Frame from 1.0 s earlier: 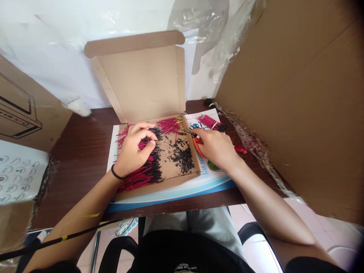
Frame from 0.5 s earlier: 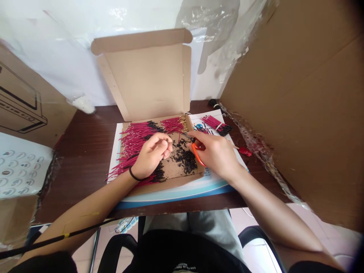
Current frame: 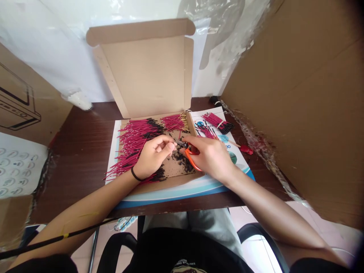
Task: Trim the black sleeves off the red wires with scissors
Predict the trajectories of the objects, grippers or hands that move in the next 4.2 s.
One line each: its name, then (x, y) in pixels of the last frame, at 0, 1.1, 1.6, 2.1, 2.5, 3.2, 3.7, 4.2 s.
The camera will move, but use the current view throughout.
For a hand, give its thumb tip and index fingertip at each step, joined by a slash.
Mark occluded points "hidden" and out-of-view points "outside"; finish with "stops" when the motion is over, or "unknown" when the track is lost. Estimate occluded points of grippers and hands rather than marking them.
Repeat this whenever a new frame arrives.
orange-handled scissors: (188, 152) (187, 153) (187, 152) (187, 152) (188, 152) (188, 151) (187, 153) (192, 145)
right hand: (184, 148)/(182, 139) (184, 150)/(182, 143) (184, 148)/(182, 144) (184, 149)/(182, 145) (184, 147)/(181, 142) (186, 148)/(182, 141) (184, 150)/(182, 145) (188, 145)/(186, 128)

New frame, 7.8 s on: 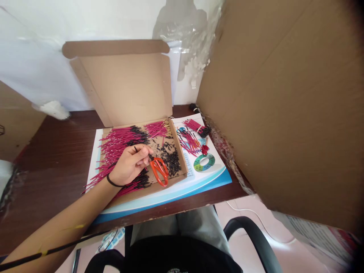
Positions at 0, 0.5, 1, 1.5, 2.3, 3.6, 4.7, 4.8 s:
orange-handled scissors: (158, 167) (159, 168) (162, 164) (158, 148) (166, 155) (166, 158) (169, 157) (169, 156)
red wire with black sleeve: (138, 151) (140, 152) (137, 149) (134, 143) (144, 148) (148, 152) stops
left hand: (149, 149)/(152, 153) (151, 150)/(153, 154) (148, 149)/(149, 151) (141, 140)/(144, 137) (149, 145)/(152, 150) (152, 151)/(157, 153) (154, 152)/(159, 153) (155, 152)/(160, 153)

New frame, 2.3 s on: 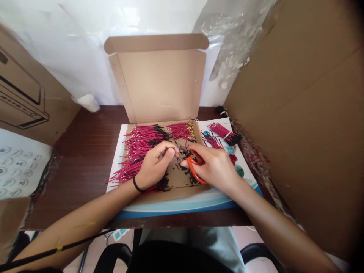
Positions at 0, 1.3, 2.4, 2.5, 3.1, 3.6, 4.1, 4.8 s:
left hand: (176, 148)/(177, 153) (177, 154)/(181, 156) (179, 155)/(184, 156) (180, 155)/(185, 157) (180, 153)/(181, 153) (181, 155)/(182, 153) (183, 157)/(175, 156) (184, 158)/(175, 158)

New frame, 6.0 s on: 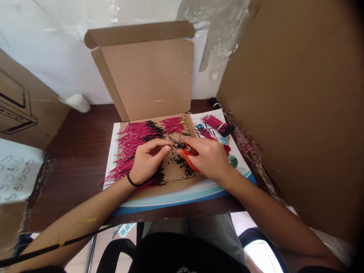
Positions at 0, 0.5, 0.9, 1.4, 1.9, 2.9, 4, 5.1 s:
orange-handled scissors: (185, 152) (184, 154) (185, 155) (183, 153) (184, 153) (193, 142) (193, 141) (185, 152)
red wire with black sleeve: hidden hidden hidden hidden hidden hidden (146, 133) (168, 146)
left hand: (171, 146)/(173, 145) (171, 146)/(173, 147) (172, 148)/(174, 150) (171, 149)/(172, 148) (176, 151)/(171, 151) (152, 142)/(145, 147) (150, 136)/(149, 138) (174, 148)/(172, 148)
right hand: (178, 150)/(180, 140) (177, 153)/(179, 145) (179, 153)/(182, 147) (174, 155)/(173, 143) (173, 158)/(169, 142) (194, 139)/(190, 132) (194, 138)/(190, 130) (183, 148)/(179, 141)

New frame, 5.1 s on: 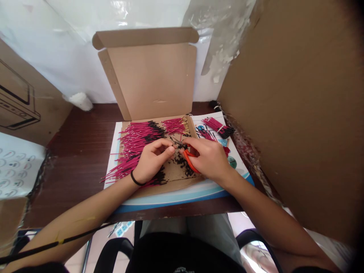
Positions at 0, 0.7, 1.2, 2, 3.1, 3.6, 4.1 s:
right hand: (184, 149)/(181, 142) (181, 154)/(179, 148) (180, 154)/(179, 150) stops

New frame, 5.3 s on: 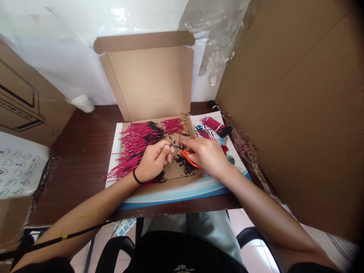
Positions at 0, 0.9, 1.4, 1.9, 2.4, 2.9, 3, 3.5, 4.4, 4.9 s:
orange-handled scissors: (185, 153) (187, 149) (187, 151) (184, 151) (191, 147) (189, 147) (189, 148) (188, 149) (188, 151) (187, 154)
left hand: (174, 144)/(172, 155) (177, 151)/(176, 163) (176, 151)/(173, 163) (177, 150)/(176, 161) (177, 147)/(180, 149) (171, 149)/(173, 150) (171, 150)/(175, 152) (170, 152)/(177, 153) (171, 153)/(178, 156) (170, 152)/(176, 156)
right hand: (181, 150)/(180, 143) (182, 149)/(175, 139) (184, 148)/(177, 141) (189, 143)/(181, 137) (191, 144)/(183, 138) (189, 146)/(179, 140) (188, 146)/(180, 140) (187, 146)/(180, 141) (187, 149)/(182, 145) (187, 150)/(183, 146)

